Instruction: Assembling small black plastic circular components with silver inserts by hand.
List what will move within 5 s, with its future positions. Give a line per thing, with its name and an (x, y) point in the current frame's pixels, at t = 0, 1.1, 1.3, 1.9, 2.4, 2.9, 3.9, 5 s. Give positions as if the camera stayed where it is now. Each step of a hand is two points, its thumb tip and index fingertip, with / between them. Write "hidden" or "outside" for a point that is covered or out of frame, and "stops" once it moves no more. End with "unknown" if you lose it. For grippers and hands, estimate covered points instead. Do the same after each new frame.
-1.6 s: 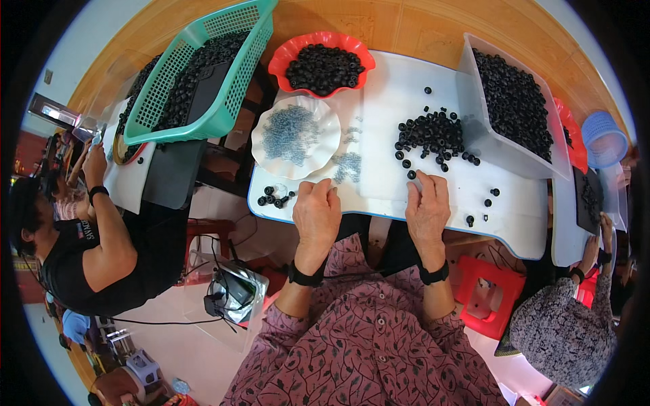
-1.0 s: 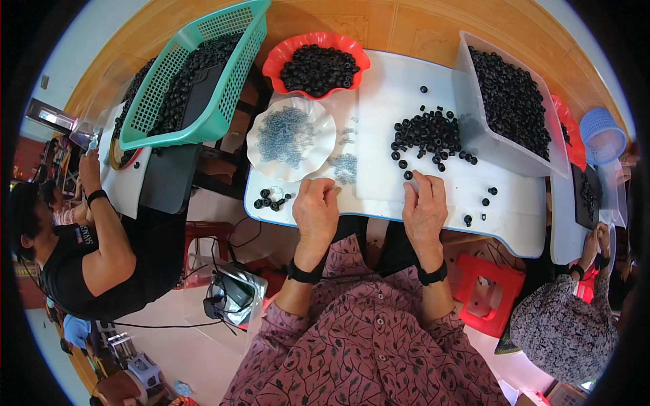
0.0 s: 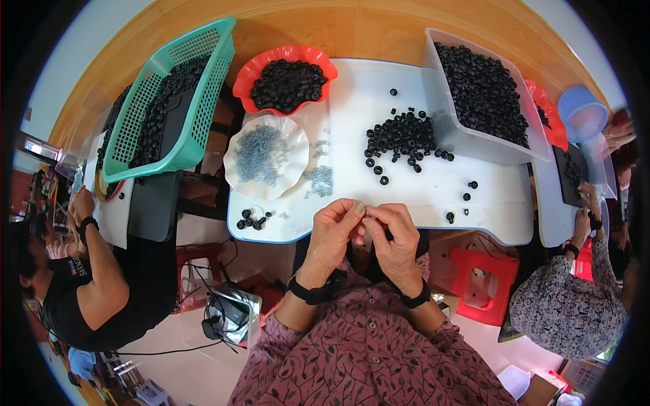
black round plastic housing: (384, 181) (381, 183) (384, 193) (381, 209) (377, 217) (372, 223) (365, 216) (361, 219)
small silver spring: (365, 209) (403, 202) (403, 203) (389, 210) (383, 216) (378, 216) (370, 216) hidden
left hand: (359, 205)/(366, 209) (384, 189)/(380, 179) (381, 192)/(383, 184) (373, 207)/(384, 199) (372, 216)/(381, 208) (369, 223)/(377, 215) (356, 214)/(367, 206) (358, 220)/(365, 212)
right hand: (370, 220)/(371, 207) (407, 207)/(409, 202) (406, 208)/(408, 204) (396, 216)/(398, 210) (388, 221)/(389, 215) (381, 227)/(384, 225) (377, 217)/(377, 215) (374, 222)/(374, 221)

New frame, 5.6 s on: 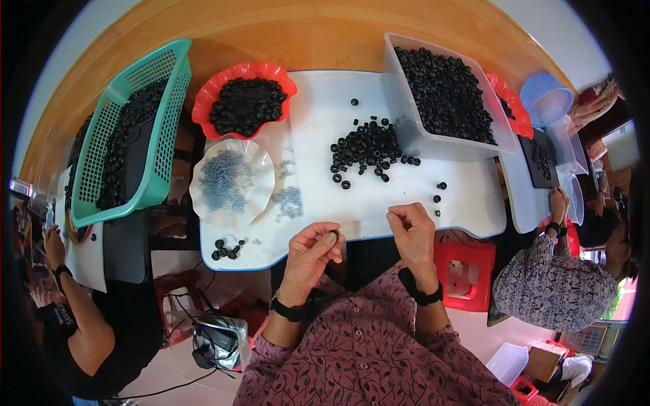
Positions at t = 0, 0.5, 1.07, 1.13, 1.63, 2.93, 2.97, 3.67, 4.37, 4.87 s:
small black plastic plunger: hidden hidden (365, 186) (363, 188) (353, 205) (339, 221) (339, 221) (339, 228) (348, 227) (347, 228)
right hand: (393, 216)/(394, 211) (377, 182)/(373, 170) (370, 187)/(368, 179) (368, 191)/(367, 184) (358, 208)/(352, 197) (345, 224)/(342, 212) (344, 225)/(341, 213) (344, 231)/(336, 220) (351, 233)/(349, 222) (351, 233)/(350, 222)

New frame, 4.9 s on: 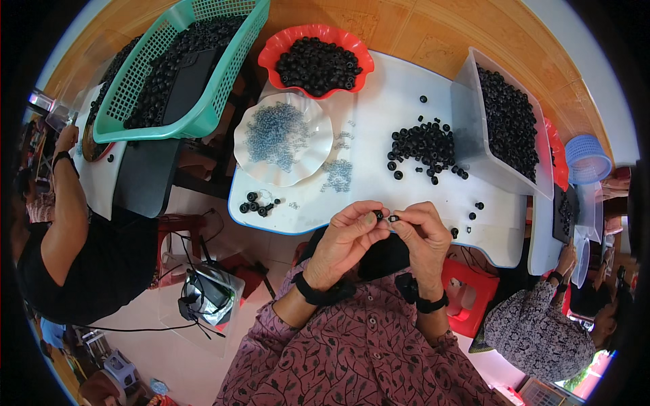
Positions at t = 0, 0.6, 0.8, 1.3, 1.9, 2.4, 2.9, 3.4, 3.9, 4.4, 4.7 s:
black round plastic housing: (378, 215) (382, 215) (382, 215) (384, 216) (382, 222) (384, 226) (383, 224) (386, 225) stops
left hand: (368, 216)/(378, 205) (372, 217)/(383, 203) (372, 218)/(383, 204) (375, 220)/(385, 205) (373, 224)/(381, 211) (377, 229)/(382, 215) stops
right hand: (395, 224)/(398, 213) (393, 223)/(395, 211) (392, 222)/(394, 211) (392, 223)/(395, 213) (389, 225)/(393, 218) (392, 228)/(396, 219) (393, 227)/(394, 221) (385, 235)/(387, 225) (397, 231)/(401, 224) stops

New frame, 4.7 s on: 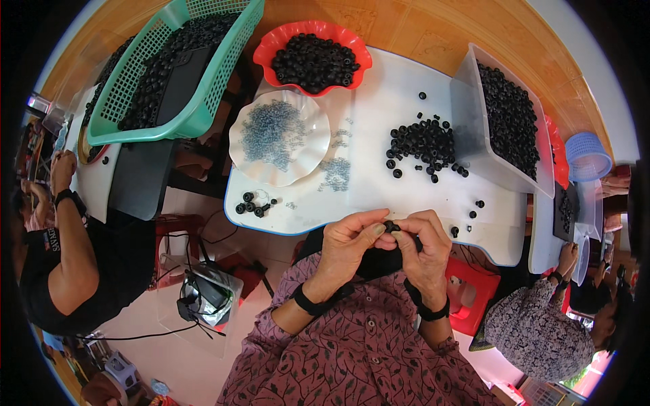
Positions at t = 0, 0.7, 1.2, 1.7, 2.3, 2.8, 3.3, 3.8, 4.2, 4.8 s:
black round plastic housing: (388, 225) hidden hidden (385, 228) (377, 222) (377, 221) (374, 217) (377, 218) (381, 219) hidden
left hand: (379, 227)/(385, 213) (384, 231)/(389, 220) (385, 230)/(385, 219) (376, 231)/(385, 217) (370, 229)/(378, 215) (371, 226)/(380, 213) (362, 215)/(382, 204) (369, 221)/(381, 203) (374, 225)/(382, 207) (374, 229)/(382, 213)
right hand: (400, 228)/(402, 223) (397, 234)/(400, 227) (391, 235)/(391, 227) (365, 241)/(382, 210) (359, 232)/(370, 208) (359, 230)/(371, 206) (376, 234)/(394, 204) (383, 226)/(389, 213) (383, 227)/(391, 217) (385, 234)/(383, 223)

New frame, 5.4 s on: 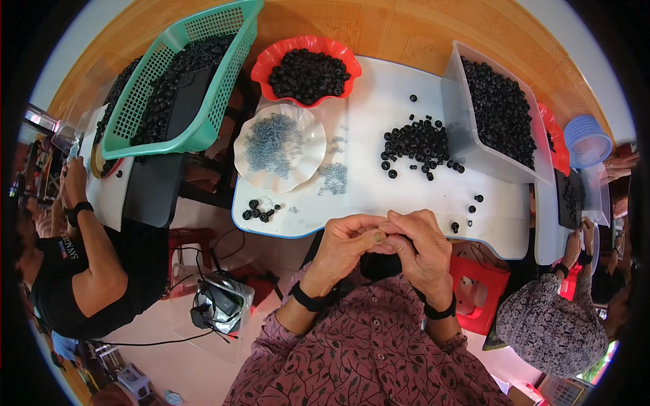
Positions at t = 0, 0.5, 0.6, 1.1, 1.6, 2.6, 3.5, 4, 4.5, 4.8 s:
black round plastic housing: hidden hidden hidden (388, 220) (394, 222) (389, 220) (389, 204) (392, 210) (380, 209) (370, 215)
small black plastic plunger: hidden hidden hidden hidden (403, 224) (402, 222) (410, 208) (420, 207) (420, 209) (404, 205)
left hand: (380, 231)/(388, 220) (383, 227)/(391, 217) (385, 226)/(391, 216) (386, 225)/(392, 210) (394, 234)/(395, 210) (387, 230)/(394, 211) (391, 211)/(391, 196) (389, 212)/(389, 201) (381, 214)/(380, 201) (372, 221)/(370, 210)
right hand: (392, 236)/(392, 215) (395, 228)/(395, 215) (397, 227)/(397, 216) (398, 229)/(398, 219) (404, 229)/(407, 221) (404, 228)/(402, 221) (413, 214)/(415, 208) (422, 215)/(425, 211) (421, 215)/(425, 211) (408, 211)/(410, 205)

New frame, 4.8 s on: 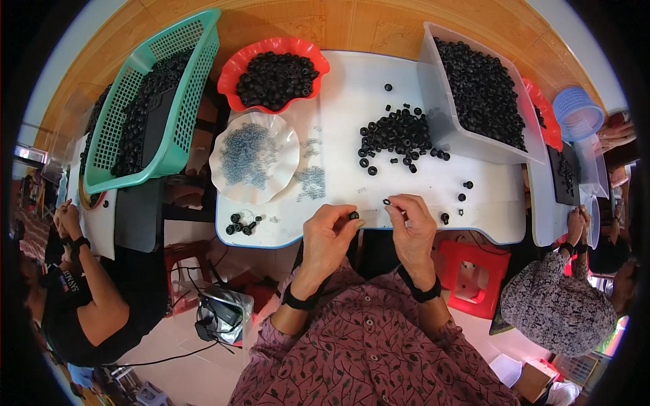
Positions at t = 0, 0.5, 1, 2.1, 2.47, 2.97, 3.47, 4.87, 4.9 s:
black round plastic housing: (353, 215) (338, 224) (338, 222) (313, 220) stops
small black plastic plunger: (387, 202) (362, 195) (416, 209) (389, 184) stops
left hand: (356, 221)/(353, 210) (342, 231)/(338, 218) (341, 228)/(338, 216) (318, 225)/(315, 213) (317, 226)/(315, 213) unknown
right hand: (392, 207)/(394, 200) (371, 201)/(371, 195) (424, 214)/(424, 207) (331, 199)/(328, 192) (326, 200)/(325, 196) (333, 193)/(331, 189) (337, 195)/(334, 189) (319, 200)/(318, 190) (319, 200)/(318, 190)

